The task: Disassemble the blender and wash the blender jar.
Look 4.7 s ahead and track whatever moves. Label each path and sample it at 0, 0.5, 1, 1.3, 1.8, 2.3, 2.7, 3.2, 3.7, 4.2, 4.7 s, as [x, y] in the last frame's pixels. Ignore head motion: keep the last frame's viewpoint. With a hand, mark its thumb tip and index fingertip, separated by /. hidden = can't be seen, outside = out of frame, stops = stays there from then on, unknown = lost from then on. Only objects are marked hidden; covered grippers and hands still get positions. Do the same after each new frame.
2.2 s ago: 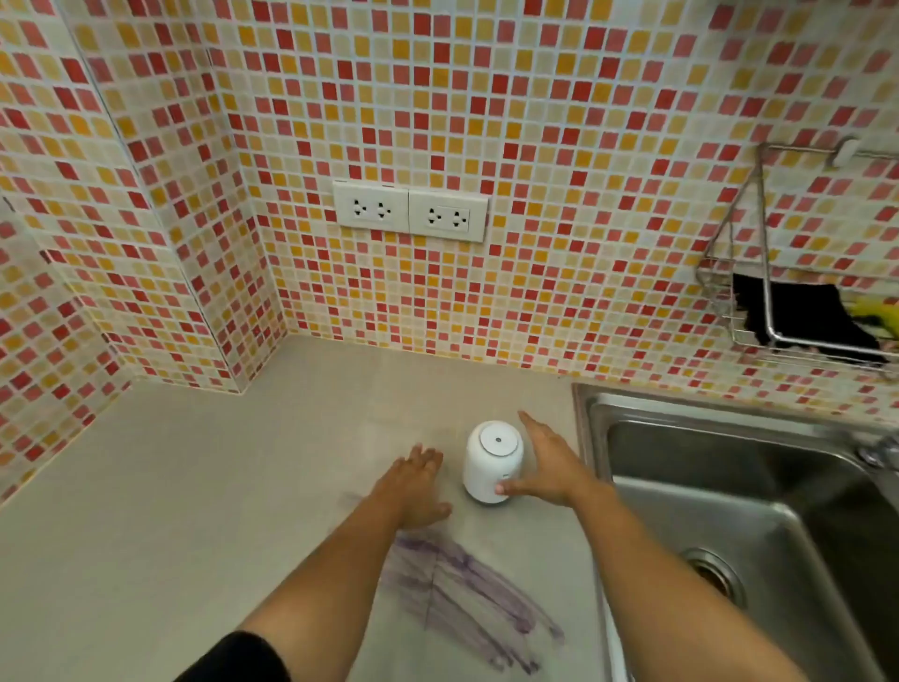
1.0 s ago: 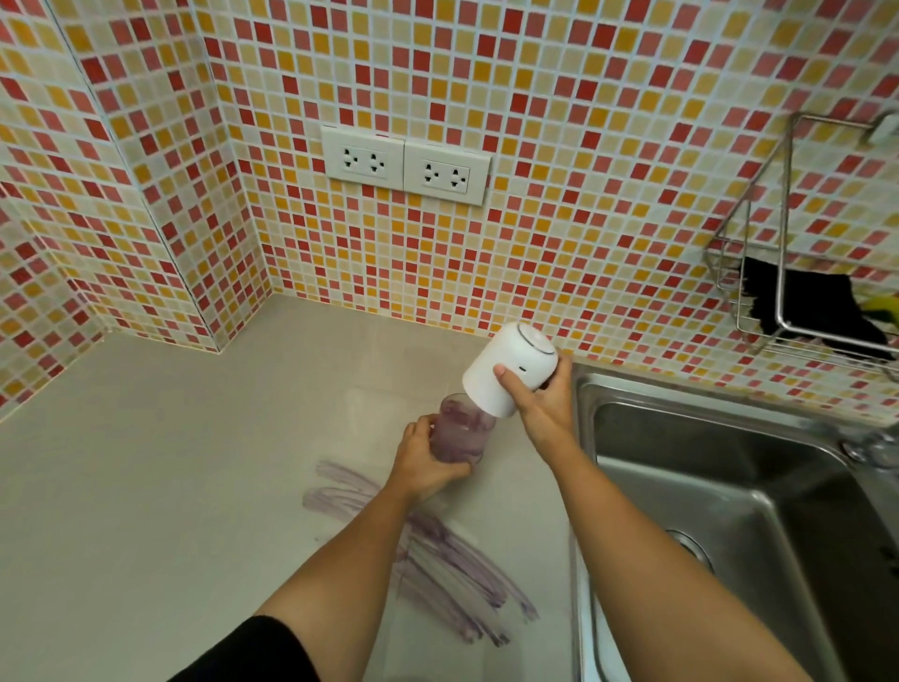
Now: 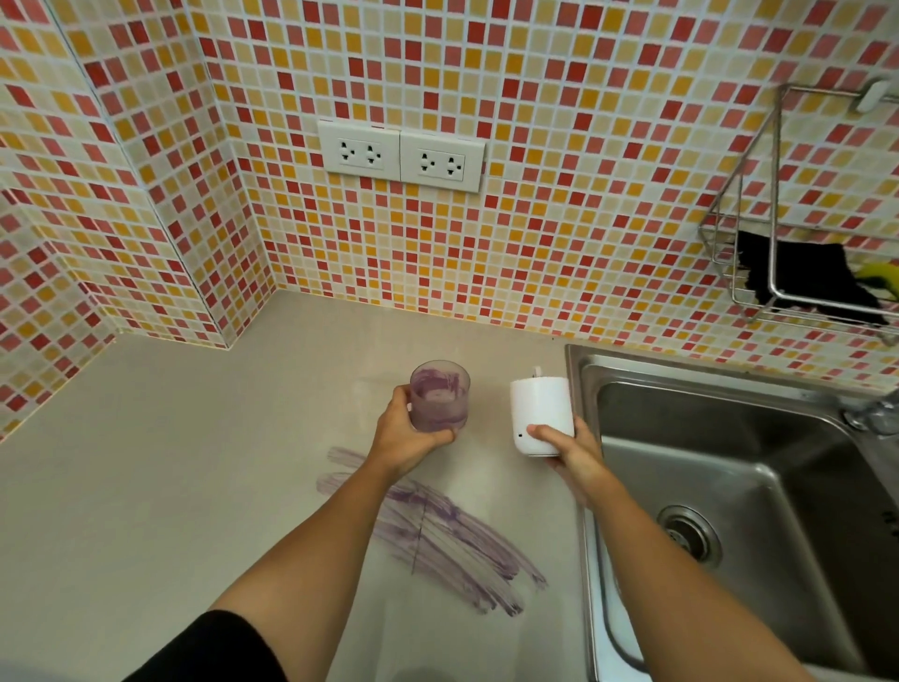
white blender housing: [541, 415] [530, 430] [520, 434] stops
clear blender jar: [438, 398] [433, 401] [482, 350] [650, 367] [770, 469] [769, 430] [828, 422] [839, 438] [875, 416] [871, 417] [857, 417]
chrome faucet handle: [860, 419] [860, 419] [860, 419] [860, 419] [860, 419] [860, 419] [875, 426] [884, 434] [884, 434] [884, 434] [879, 425]
left hand: [459, 434]/[425, 393] [453, 439]/[421, 395] [509, 388]/[473, 331] [693, 416]/[655, 345] [755, 485]/[763, 431] [770, 454]/[756, 404] [837, 459]/[810, 410] [870, 476]/[821, 424] [894, 456]/[873, 393] [884, 459]/[864, 399] [871, 454]/[847, 397]
right hand: [528, 434]/[549, 411] [505, 465]/[545, 420] [547, 470]/[597, 402] [690, 433]/[739, 395] [891, 507]/outside [880, 479]/outside [879, 481]/outside [876, 501]/[896, 464] [891, 500]/[897, 471] outside [858, 459]/[841, 426]

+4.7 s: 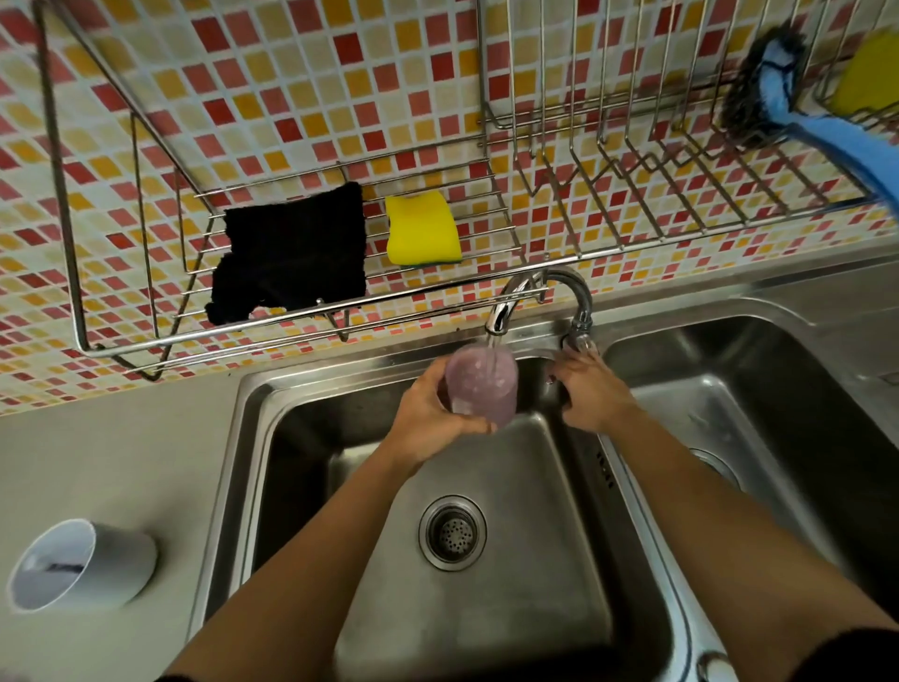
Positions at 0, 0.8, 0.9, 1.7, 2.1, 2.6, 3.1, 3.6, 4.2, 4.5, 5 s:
clear blender jar: [482, 384] [478, 406] [455, 423] [427, 419] [392, 456] [308, 488] [374, 476] [373, 461] [434, 490] [427, 501] [416, 461]
small yellow sponge: [421, 229] [421, 229] [421, 229] [421, 229] [421, 229] [394, 190] [441, 473] [413, 430] [464, 474] [461, 486] [437, 472]
left hand: [497, 429]/[473, 360] [486, 453]/[475, 383] [469, 460]/[455, 400] [391, 447]/[441, 390] [405, 510]/[381, 412] [337, 544]/[274, 421] [398, 542]/[351, 413] [400, 515]/[351, 403] [415, 555]/[405, 392] [438, 558]/[444, 436] [425, 515]/[385, 440]
right hand: [560, 401]/[544, 365] [577, 424]/[610, 386] [577, 438]/[600, 399] [588, 438]/[603, 399] [513, 233]/[494, 211] [393, 211]/[408, 148] [465, 507]/[420, 447] [450, 483]/[416, 415] [503, 499]/[497, 505] [505, 504]/[513, 513] [486, 512]/[450, 501]

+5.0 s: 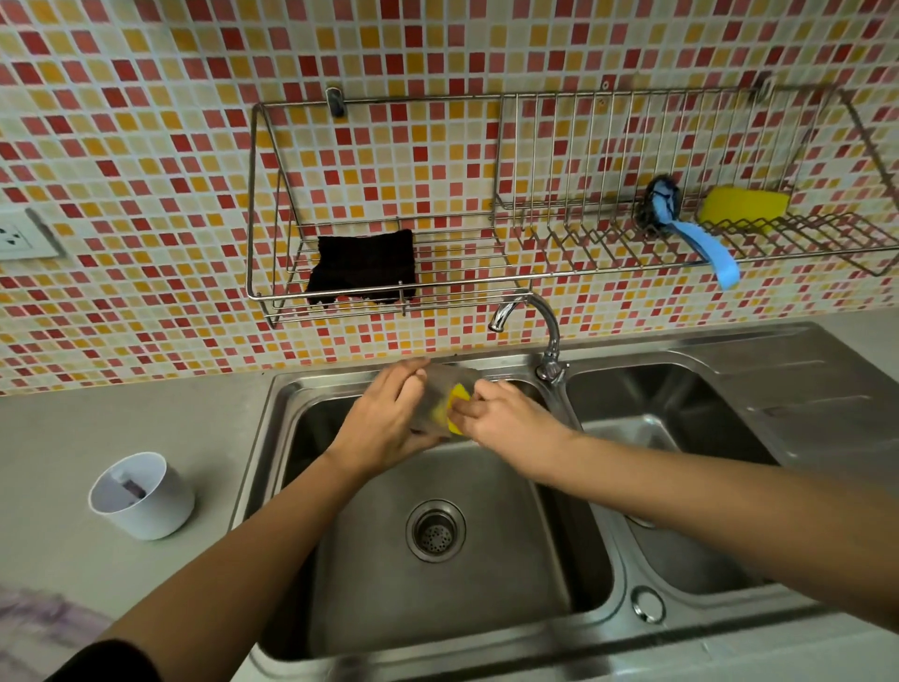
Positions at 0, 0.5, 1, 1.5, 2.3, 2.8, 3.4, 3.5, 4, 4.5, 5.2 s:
clear blender jar: [441, 399] [442, 406] [437, 381] [437, 384] [443, 384] [445, 369] [449, 379] [453, 380] [466, 386] [451, 391] [428, 378]
small yellow sponge: [454, 409] [450, 429] [457, 388] [454, 403] [460, 381] [451, 377] [461, 380] [470, 403] [483, 386] [465, 411] [462, 227]
left hand: [441, 443]/[425, 379] [434, 453]/[413, 386] [450, 432]/[417, 347] [445, 426]/[420, 351] [448, 434]/[437, 339] [450, 401]/[418, 337] [457, 421]/[439, 343] [457, 420]/[435, 346] [466, 435]/[446, 332] [457, 432]/[434, 354] [440, 417]/[401, 342]
right hand: [487, 434]/[461, 431] [477, 437]/[435, 437] [479, 398]/[458, 398] [480, 403]/[430, 395] [488, 397]/[490, 407] [488, 414]/[487, 418] [486, 395]/[467, 401] [500, 408]/[468, 413] [499, 393]/[495, 399] [493, 423]/[464, 422] [469, 250]/[471, 209]

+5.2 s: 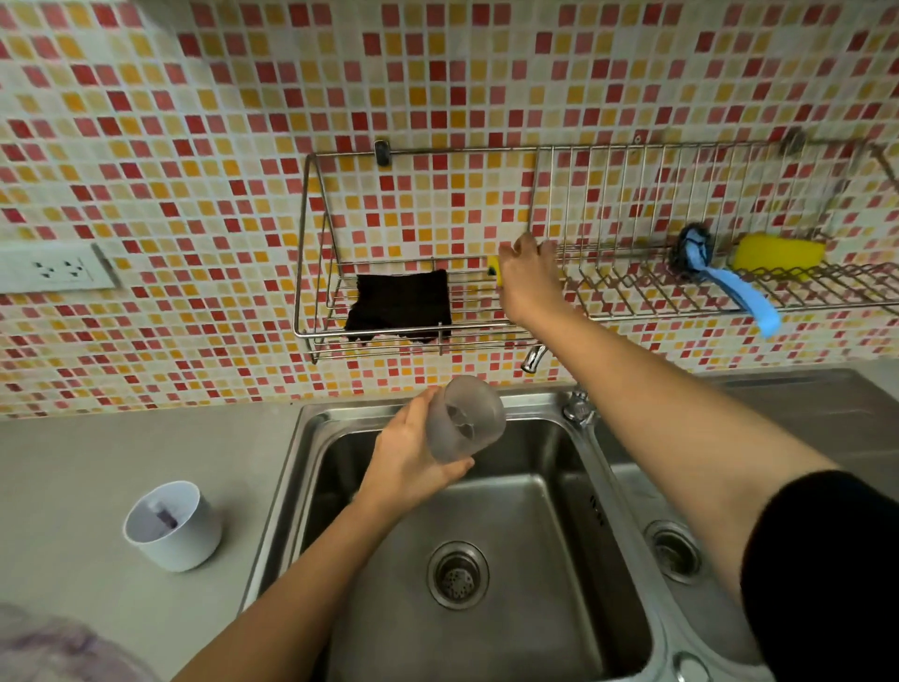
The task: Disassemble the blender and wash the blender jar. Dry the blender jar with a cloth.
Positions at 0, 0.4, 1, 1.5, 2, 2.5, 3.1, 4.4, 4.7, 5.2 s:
clear blender jar: [464, 419] [461, 425] [513, 410] [516, 409] [522, 411] [519, 412] [509, 412] [461, 495] [454, 484] [406, 469]
small yellow sponge: [496, 269] [503, 300] stops
left hand: [475, 459]/[438, 381] [476, 467]/[440, 393] [539, 443]/[502, 400] [541, 444]/[511, 394] [538, 444]/[514, 395] [534, 441]/[510, 396] [522, 439]/[502, 392] [464, 520]/[460, 461] [426, 505]/[453, 456] [367, 519]/[425, 481]
right hand: [505, 293]/[507, 253] [477, 256]/[500, 248] [592, 448]/[598, 394] [557, 472]/[560, 420] [575, 487]/[600, 455] [576, 487]/[598, 458] [573, 455]/[569, 425] [580, 515]/[593, 485] [580, 512]/[594, 483] [524, 455]/[533, 417]

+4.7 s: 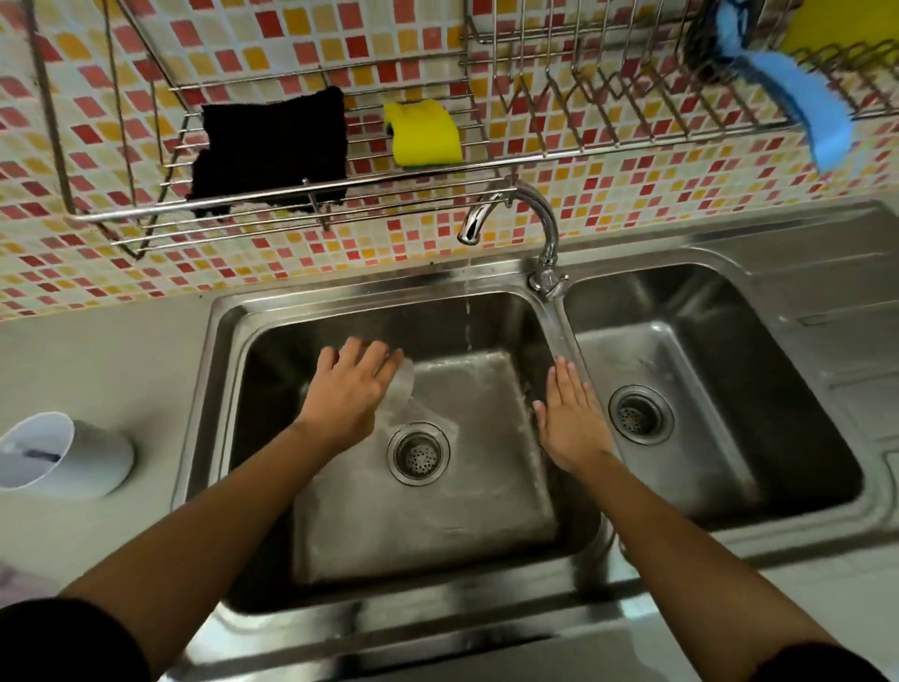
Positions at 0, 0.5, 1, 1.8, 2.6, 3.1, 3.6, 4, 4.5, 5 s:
clear blender jar: [392, 382] [320, 378] [242, 394] [228, 366] [215, 434] [283, 436] [265, 417] [270, 410] [250, 398] [255, 377]
black cloth: [271, 150] [271, 150] [271, 150] [255, 160] [363, 465] [325, 451] [309, 420] [308, 393] [266, 389] [246, 388]
left hand: [361, 408]/[388, 351] [281, 438]/[346, 390] [240, 427]/[255, 339] [214, 400]/[219, 317] [238, 488]/[216, 389] [293, 484]/[280, 385] [289, 468]/[278, 372] [297, 467]/[284, 357] [274, 452]/[246, 339] [287, 426]/[216, 328]
right hand: [538, 398]/[557, 363] [459, 356]/[473, 305] [226, 145]/[254, 98] [260, 171]/[295, 130] [323, 464]/[364, 384] [309, 452]/[322, 417] [313, 473]/[269, 402] [315, 431]/[299, 412] [281, 448]/[267, 416] [283, 419]/[246, 368]

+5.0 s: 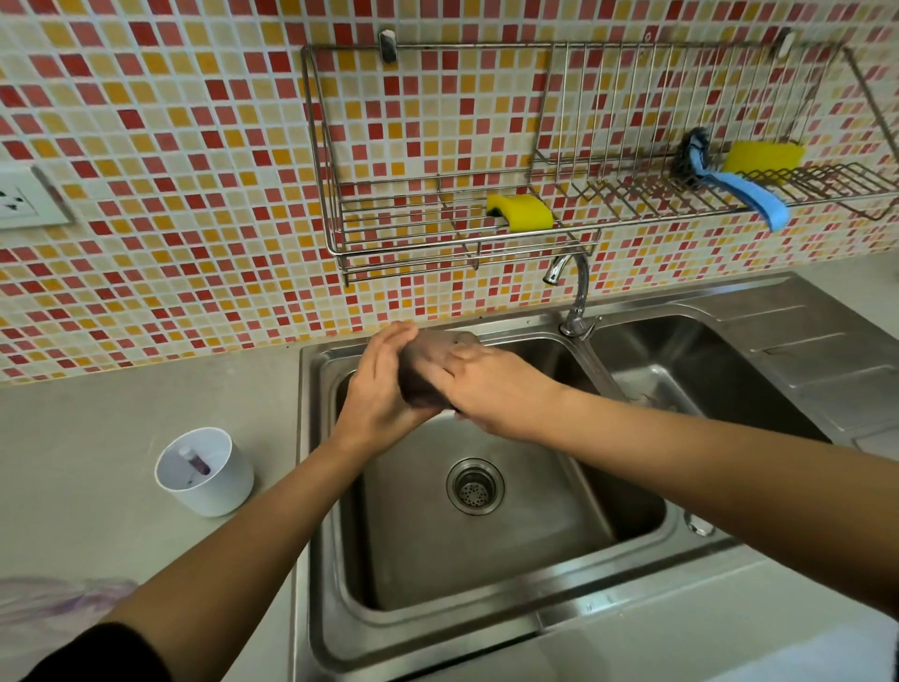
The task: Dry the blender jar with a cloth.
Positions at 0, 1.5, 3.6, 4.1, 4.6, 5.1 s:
clear blender jar: [433, 367] [416, 370] [394, 350] [392, 346] [409, 337] [402, 333]
black cloth: [433, 373] [447, 349] hidden hidden [421, 348] [455, 341]
left hand: [452, 407]/[410, 330] [439, 409]/[416, 317] [414, 403]/[419, 292] [419, 396]/[392, 292] [430, 380]/[384, 311] [406, 337]/[407, 324]
right hand: [456, 397]/[428, 360] [454, 380]/[450, 390] unknown

